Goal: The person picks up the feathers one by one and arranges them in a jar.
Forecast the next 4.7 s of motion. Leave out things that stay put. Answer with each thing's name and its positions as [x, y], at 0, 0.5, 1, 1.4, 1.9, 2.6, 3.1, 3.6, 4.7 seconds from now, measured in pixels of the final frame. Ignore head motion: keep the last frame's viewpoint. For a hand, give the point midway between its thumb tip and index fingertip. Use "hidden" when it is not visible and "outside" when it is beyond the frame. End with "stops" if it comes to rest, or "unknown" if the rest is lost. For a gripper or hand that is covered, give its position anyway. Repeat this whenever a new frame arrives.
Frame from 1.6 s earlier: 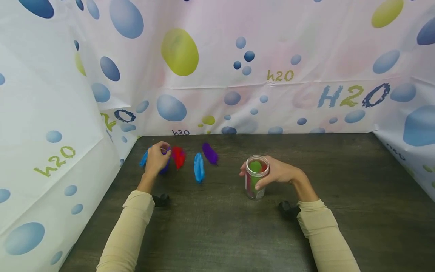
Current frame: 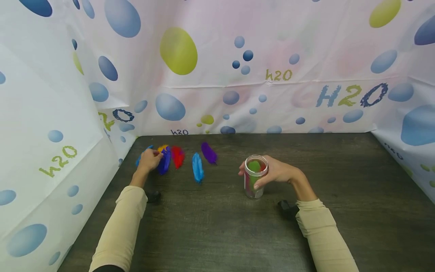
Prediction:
orange feather: [162, 149] [158, 146] [166, 143] [170, 143] [174, 144] [172, 139] [180, 137] [189, 137] [205, 136]
left hand: [159, 154] [151, 145] [157, 140] [161, 140] [165, 141] [169, 138] [179, 133] [186, 131] [197, 122]

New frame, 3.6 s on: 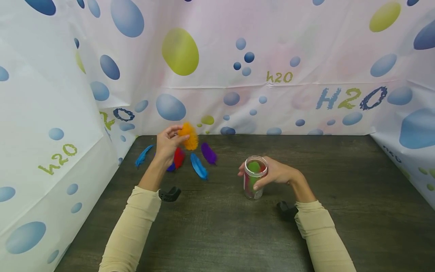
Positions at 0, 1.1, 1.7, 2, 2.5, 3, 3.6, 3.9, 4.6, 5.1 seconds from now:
orange feather: [189, 137] [205, 136] [216, 135] [229, 141] [243, 144] [251, 148] [253, 155] [253, 156] [255, 160] [256, 166]
left hand: [186, 131] [197, 123] [211, 122] [223, 124] [238, 126] [246, 133] [249, 141] [249, 140] [254, 144] [257, 152]

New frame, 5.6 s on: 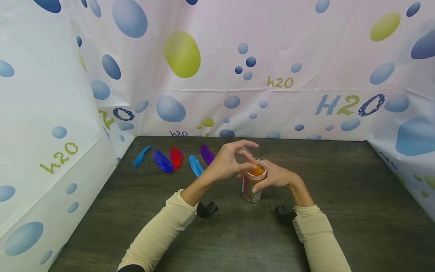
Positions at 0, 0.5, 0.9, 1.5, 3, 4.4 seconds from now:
left hand: [257, 158] [237, 143] [208, 136] [197, 145] [191, 155] [194, 133]

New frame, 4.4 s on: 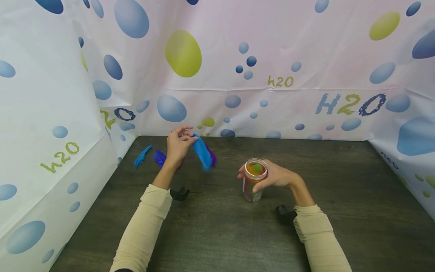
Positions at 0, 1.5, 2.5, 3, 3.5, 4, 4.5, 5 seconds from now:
broad light blue feather: [202, 152] [225, 147] [242, 148] [244, 151] [250, 158] [252, 164] [254, 169] [254, 171]
left hand: [195, 133] [214, 123] [230, 122] [233, 126] [242, 135] [247, 143] [252, 152] [257, 158]

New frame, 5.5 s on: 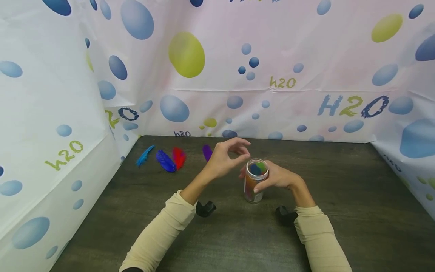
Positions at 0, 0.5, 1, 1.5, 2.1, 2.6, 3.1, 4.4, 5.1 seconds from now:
red feather: [179, 158] [179, 158] [179, 158] hidden hidden [181, 157] [182, 155] [188, 154] [197, 150]
left hand: [250, 152] [232, 154] [206, 152] [188, 151] [184, 154] [182, 152] [186, 148] [191, 141] [196, 136]

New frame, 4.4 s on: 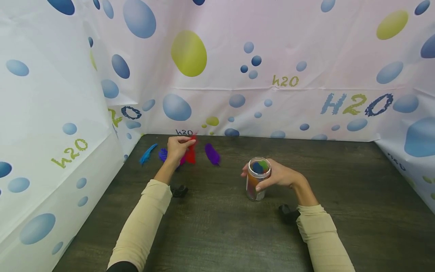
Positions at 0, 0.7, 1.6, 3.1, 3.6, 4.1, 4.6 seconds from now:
red feather: [191, 152] [200, 148] [201, 147] [215, 147] [226, 147] [234, 150] [248, 148]
left hand: [193, 139] [198, 135] [198, 128] [212, 122] [222, 122] [233, 122] [248, 121]

